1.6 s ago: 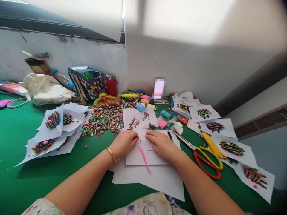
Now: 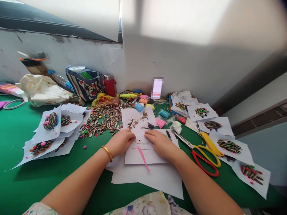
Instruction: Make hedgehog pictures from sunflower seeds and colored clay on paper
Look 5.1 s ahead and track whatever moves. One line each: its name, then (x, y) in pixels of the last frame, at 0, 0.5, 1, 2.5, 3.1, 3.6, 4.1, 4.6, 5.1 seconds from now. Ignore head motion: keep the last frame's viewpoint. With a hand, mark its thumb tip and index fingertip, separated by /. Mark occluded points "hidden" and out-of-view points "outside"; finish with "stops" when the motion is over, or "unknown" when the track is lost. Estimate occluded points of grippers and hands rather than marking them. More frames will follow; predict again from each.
small clear bag of black clay: (151, 125) (151, 125) (151, 125) (151, 125) (150, 124) (147, 132) (147, 132) (148, 134) (149, 135)
left hand: (133, 139)/(136, 141) (131, 142)/(138, 143) (130, 142)/(139, 143) (137, 148)/(144, 137) (138, 148)/(144, 137) (138, 133)/(135, 130) (139, 134)/(138, 132) (141, 135)/(135, 134) (138, 137)/(146, 137)
right hand: (154, 142)/(143, 136) (155, 142)/(144, 135) (155, 142)/(144, 136) (153, 140)/(143, 135) (151, 134)/(149, 128) (149, 137)/(149, 133) (149, 137)/(145, 130) (148, 138)/(149, 133) (146, 139)/(146, 135)

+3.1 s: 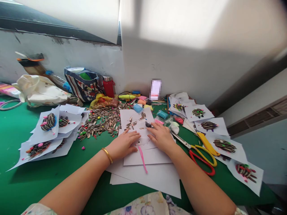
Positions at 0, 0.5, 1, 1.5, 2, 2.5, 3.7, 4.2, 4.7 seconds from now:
small clear bag of black clay: (148, 124) (145, 132) (145, 133) (146, 135) (147, 135) (147, 135) (148, 135) (145, 139) (145, 138)
left hand: (137, 149)/(143, 138) (136, 134)/(134, 130) (138, 135)/(136, 132) (140, 136)/(134, 135) (136, 137)/(144, 137) (137, 137)/(144, 139) (139, 138)/(141, 140) (142, 141)/(140, 143) (142, 141)/(141, 142)
right hand: (150, 135)/(147, 129) (147, 137)/(147, 134) (148, 137)/(144, 131) (146, 138)/(147, 133) (145, 139)/(145, 135) (147, 136)/(146, 133) (147, 136)/(147, 133) (145, 141)/(145, 139) (144, 140)/(145, 138)

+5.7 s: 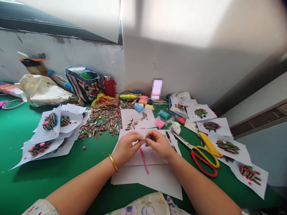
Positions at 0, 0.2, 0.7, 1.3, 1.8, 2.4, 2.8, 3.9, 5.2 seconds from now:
small clear bag of black clay: (146, 139) (149, 134) (156, 125) (156, 127) (156, 127) (156, 127) (156, 127) (156, 127) (149, 132)
small paper with hedgehog outline: (145, 146) (145, 146) (145, 146) (145, 146) (145, 146) (145, 146) (145, 146) (145, 147) (148, 154)
small piece of black clay: hidden (142, 135) (140, 133) (138, 134) (140, 137) (142, 135) (135, 129) (136, 132) hidden
left hand: (143, 141)/(145, 140) (140, 137)/(141, 136) (141, 136)/(139, 135) (142, 138)/(137, 134) (143, 138)/(139, 140) (142, 137)/(143, 136) (137, 130)/(137, 129) (138, 132)/(138, 132) (139, 141)/(142, 142)
right hand: (145, 140)/(146, 138) (150, 133)/(151, 132) (157, 132)/(153, 124) (145, 147)/(137, 134) (148, 143)/(141, 131) (148, 141)/(142, 132) (149, 142)/(146, 137) (153, 143)/(151, 145) (149, 135)/(149, 133)

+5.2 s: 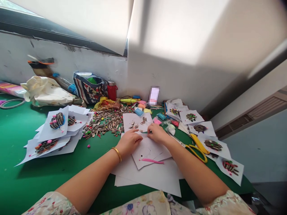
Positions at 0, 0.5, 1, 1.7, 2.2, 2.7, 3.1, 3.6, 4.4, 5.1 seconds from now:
pink plastic clay knife: (152, 161) (152, 161) (152, 161) (152, 161) (152, 161) (152, 161) (152, 161) (148, 151) hidden hidden
small clear bag of black clay: (149, 131) (153, 125) stops
small paper with hedgehog outline: (148, 152) (148, 160) (148, 160) (145, 150) (145, 150) (143, 148) (143, 144) (145, 142) stops
green clay ball: (162, 134) (162, 134) (162, 134) (160, 130) stops
left hand: (140, 140)/(143, 141) (144, 146)/(146, 147) (141, 142)/(144, 143) (139, 135)/(140, 134) (140, 137)/(142, 137) (139, 133)/(140, 133) (140, 135)/(141, 134) (139, 136)/(141, 135) (140, 136)/(142, 136) (140, 133)/(142, 131)
right hand: (148, 136)/(148, 134) (151, 139)/(144, 139) (152, 140)/(145, 135) (155, 132)/(151, 128) (160, 130)/(158, 128) (144, 147)/(140, 138) (148, 138)/(143, 133) (149, 154)/(152, 150) (159, 136)/(159, 138) (149, 139)/(145, 134)

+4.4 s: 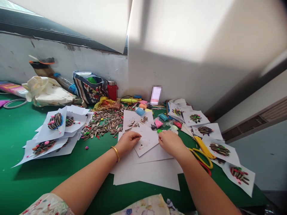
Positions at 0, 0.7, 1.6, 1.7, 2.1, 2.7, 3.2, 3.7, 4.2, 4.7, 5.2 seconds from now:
small piece of black clay: hidden (141, 134) (145, 140) (148, 140) (149, 139) (151, 138) (151, 139) (151, 138) stops
left hand: (139, 138)/(142, 138) (140, 135)/(142, 133) (143, 137)/(144, 142) (140, 137)/(142, 135) (137, 140)/(139, 134) (142, 143)/(131, 149) (137, 144)/(146, 142) (136, 145)/(143, 143) stops
right hand: (160, 138)/(160, 140) (149, 142)/(145, 136) (147, 140)/(145, 140) (149, 141)/(147, 141) (150, 141)/(148, 141) (153, 138)/(150, 137) (153, 138)/(151, 138) (152, 139)/(150, 139) (151, 138)/(149, 138) (156, 142)/(149, 139) (155, 141)/(148, 137)

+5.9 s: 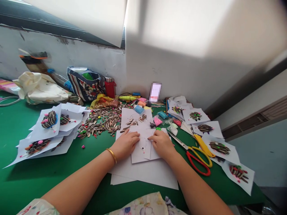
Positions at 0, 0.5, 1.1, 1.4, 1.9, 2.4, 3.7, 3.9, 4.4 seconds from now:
pink plastic clay knife: hidden hidden hidden (166, 137) (166, 129) (156, 137) (153, 136) (156, 140) hidden
right hand: (154, 140)/(147, 138) (155, 139)/(148, 136) (163, 133)/(158, 129) (165, 137)/(167, 137) (167, 131)/(167, 132) (157, 138)/(154, 133) (154, 137)/(152, 134) (158, 142)/(154, 139) (154, 136)/(154, 135)

